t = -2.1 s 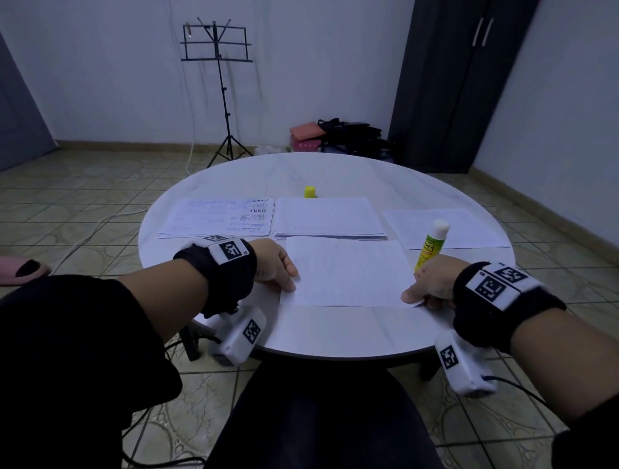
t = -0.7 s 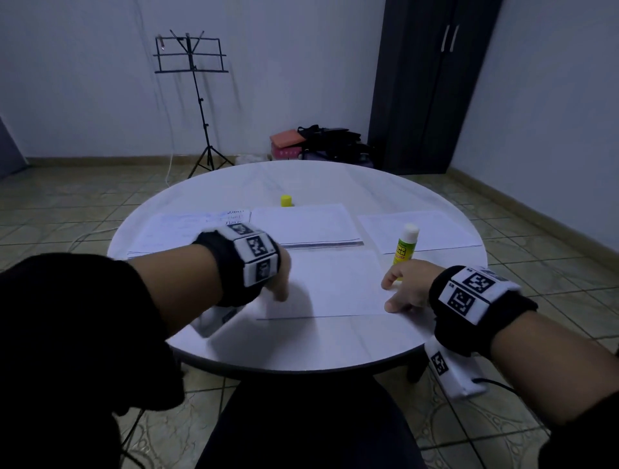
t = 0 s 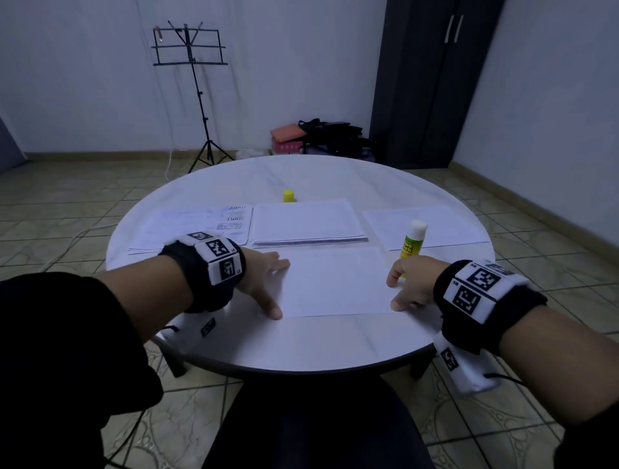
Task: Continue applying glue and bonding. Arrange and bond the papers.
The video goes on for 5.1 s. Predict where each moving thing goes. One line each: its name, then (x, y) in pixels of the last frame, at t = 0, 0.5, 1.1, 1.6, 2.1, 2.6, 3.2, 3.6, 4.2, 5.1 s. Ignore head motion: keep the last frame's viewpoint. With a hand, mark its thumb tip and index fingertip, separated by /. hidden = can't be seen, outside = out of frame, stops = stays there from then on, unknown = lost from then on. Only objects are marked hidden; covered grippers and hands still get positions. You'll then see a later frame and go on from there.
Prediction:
white bonded paper sheet: (332, 281) (332, 281) (332, 281) (332, 281) (332, 281) (306, 292) (295, 222) (300, 220) (306, 215) (306, 215)
left hand: (279, 314)/(284, 261) (259, 329)/(258, 273) (250, 333)/(253, 268) (244, 334)/(248, 253) (247, 332)/(249, 265) (255, 291)/(256, 245) (248, 230)/(253, 209) (269, 235)/(267, 215) (166, 225)/(172, 216) (156, 224)/(146, 187)
right hand: (393, 306)/(390, 285) (286, 309)/(276, 294) (367, 318)/(348, 263) (379, 321)/(348, 259) (376, 326)/(346, 282) (377, 325)/(347, 284) (344, 229)/(337, 234) (339, 215)/(344, 214) (239, 222)/(243, 228) (218, 237)/(213, 235)

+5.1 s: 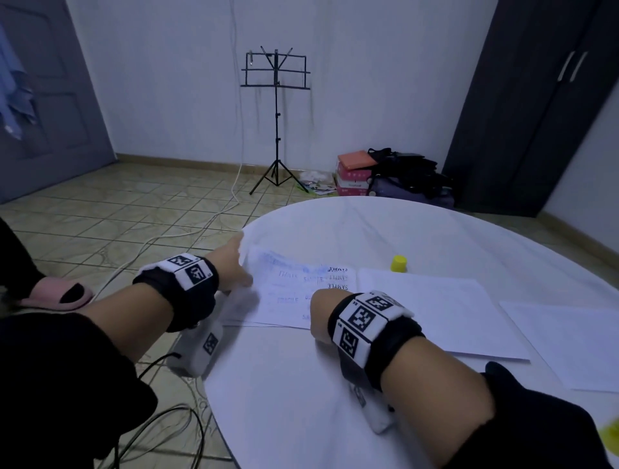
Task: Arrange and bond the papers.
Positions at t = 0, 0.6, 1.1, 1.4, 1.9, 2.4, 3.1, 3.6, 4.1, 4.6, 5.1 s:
printed sheet with blue writing: (290, 288) (289, 291) (295, 286) (294, 284) (292, 283) (328, 293) (480, 443) (462, 428) stops
yellow glue stick: (611, 435) (611, 435) (611, 435) (611, 435) (611, 435) (611, 435) (611, 435) outside (465, 348) (431, 355) (568, 361)
left hand: (250, 283)/(243, 233) (256, 281)/(253, 284) (253, 296)/(252, 299) (252, 296)/(253, 297) (253, 298)/(250, 296) (276, 291)/(269, 293) outside/(402, 385) outside/(413, 400) outside/(412, 426) outside/(409, 417) outside/(392, 390)
right hand: (325, 318)/(327, 323) (319, 331)/(327, 328) (272, 343)/(267, 335) unknown

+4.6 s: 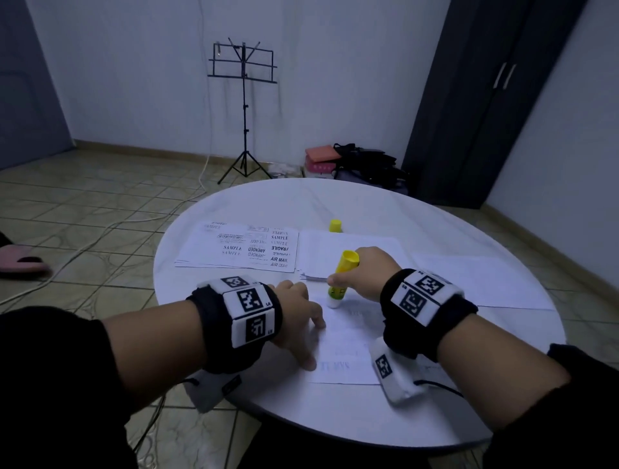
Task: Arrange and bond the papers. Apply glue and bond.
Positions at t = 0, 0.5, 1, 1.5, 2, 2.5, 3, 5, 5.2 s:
blank white paper sheet: (484, 278) (484, 278) (484, 278) (484, 278) (484, 278) (484, 278) (484, 278) (484, 278) (467, 274)
yellow glue stick: (341, 278) (432, 274) (331, 324) (460, 352) (434, 289) (495, 345) (482, 298) (480, 302) (480, 302)
left hand: (317, 366)/(324, 323) (320, 373)/(312, 305) (313, 379)/(310, 309) (312, 377)/(337, 304) (310, 381)/(333, 308) (313, 376)/(333, 303) (325, 360)/(341, 312) (438, 267)/(443, 236) (443, 264)/(446, 261)
right hand: (327, 277)/(346, 273) (418, 281)/(431, 278) (314, 329)/(335, 332) (449, 362)/(451, 351) (417, 284)/(436, 295) (484, 357)/(489, 342) (472, 311)/(472, 301) (479, 296)/(474, 291) (469, 305)/(464, 300)

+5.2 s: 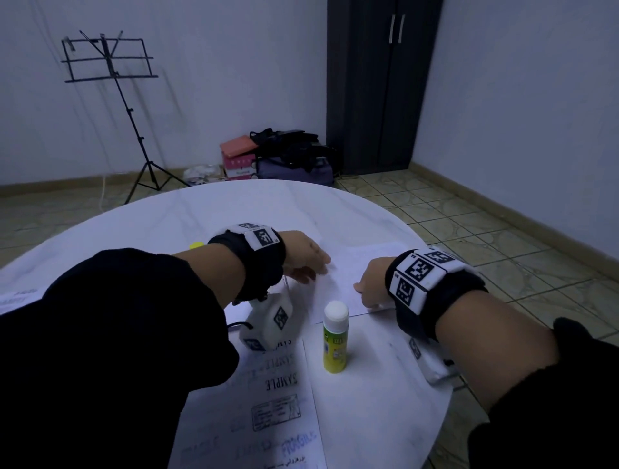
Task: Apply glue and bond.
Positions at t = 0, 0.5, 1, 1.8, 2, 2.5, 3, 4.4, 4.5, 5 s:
blank white paper sheet: (353, 274) (363, 270) (369, 267) (330, 214) (277, 221) (165, 423) (182, 462) (189, 455) (190, 451) (198, 443)
left hand: (320, 272)/(327, 265) (325, 278)/(333, 277) (320, 286)/(328, 279) (276, 246)/(294, 211) (211, 261)/(240, 227) (87, 466)/(103, 433) outside outside/(111, 468) outside/(112, 468) outside/(123, 456)
right hand: (372, 302)/(371, 294) (390, 297)/(375, 268) (377, 322)/(352, 313) (404, 213)/(395, 214) (364, 201)/(365, 213) (279, 404)/(308, 398) (282, 456)/(313, 454) (297, 461)/(318, 459) (298, 461)/(319, 457) (289, 463)/(325, 446)

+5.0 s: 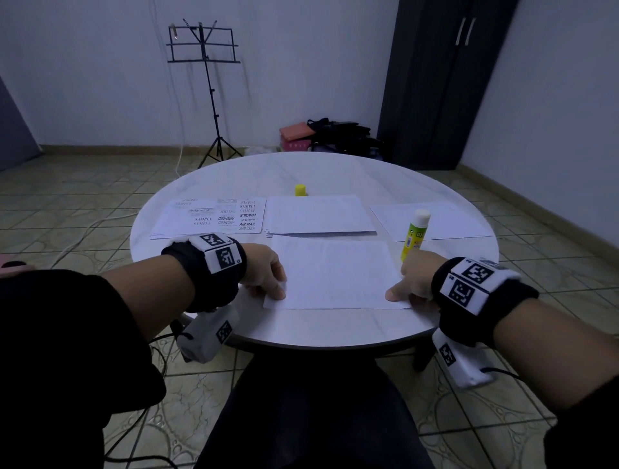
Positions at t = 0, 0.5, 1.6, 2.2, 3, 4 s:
blank white paper sheet: (335, 273) (336, 276) (323, 282) (323, 282) (319, 283) (316, 212)
left hand: (284, 295)/(284, 280) (301, 290)/(274, 272) (269, 308)/(281, 249) (262, 313)/(265, 259) (275, 293)/(269, 230) (271, 216)/(272, 199)
right hand: (385, 295)/(409, 287) (395, 299)/(388, 274) (382, 271)/(389, 275) (339, 307)/(322, 258) (386, 316)/(358, 252) (355, 222)/(355, 224)

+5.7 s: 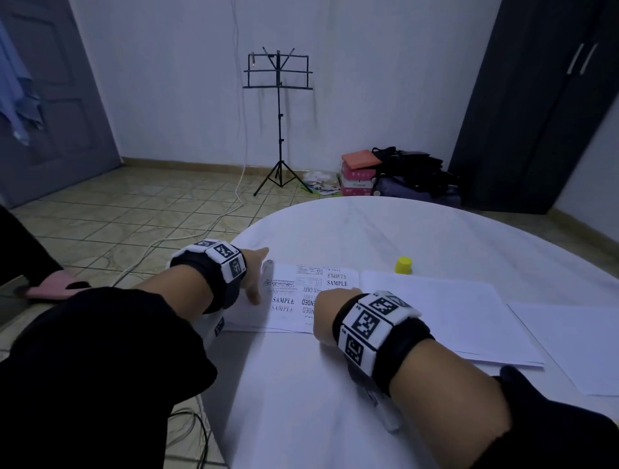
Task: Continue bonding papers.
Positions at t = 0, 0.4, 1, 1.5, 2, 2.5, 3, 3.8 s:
printed sheet with black stamped words: (290, 295) (289, 295) (289, 299) (293, 288) (295, 287) (294, 290) (314, 288) outside
left hand: (259, 303)/(261, 245) (256, 292)/(237, 259) (262, 295)/(251, 303) (254, 287)/(253, 290) (251, 291)/(253, 296) (251, 295)/(251, 296) (271, 295)/(258, 304) outside/(403, 416)

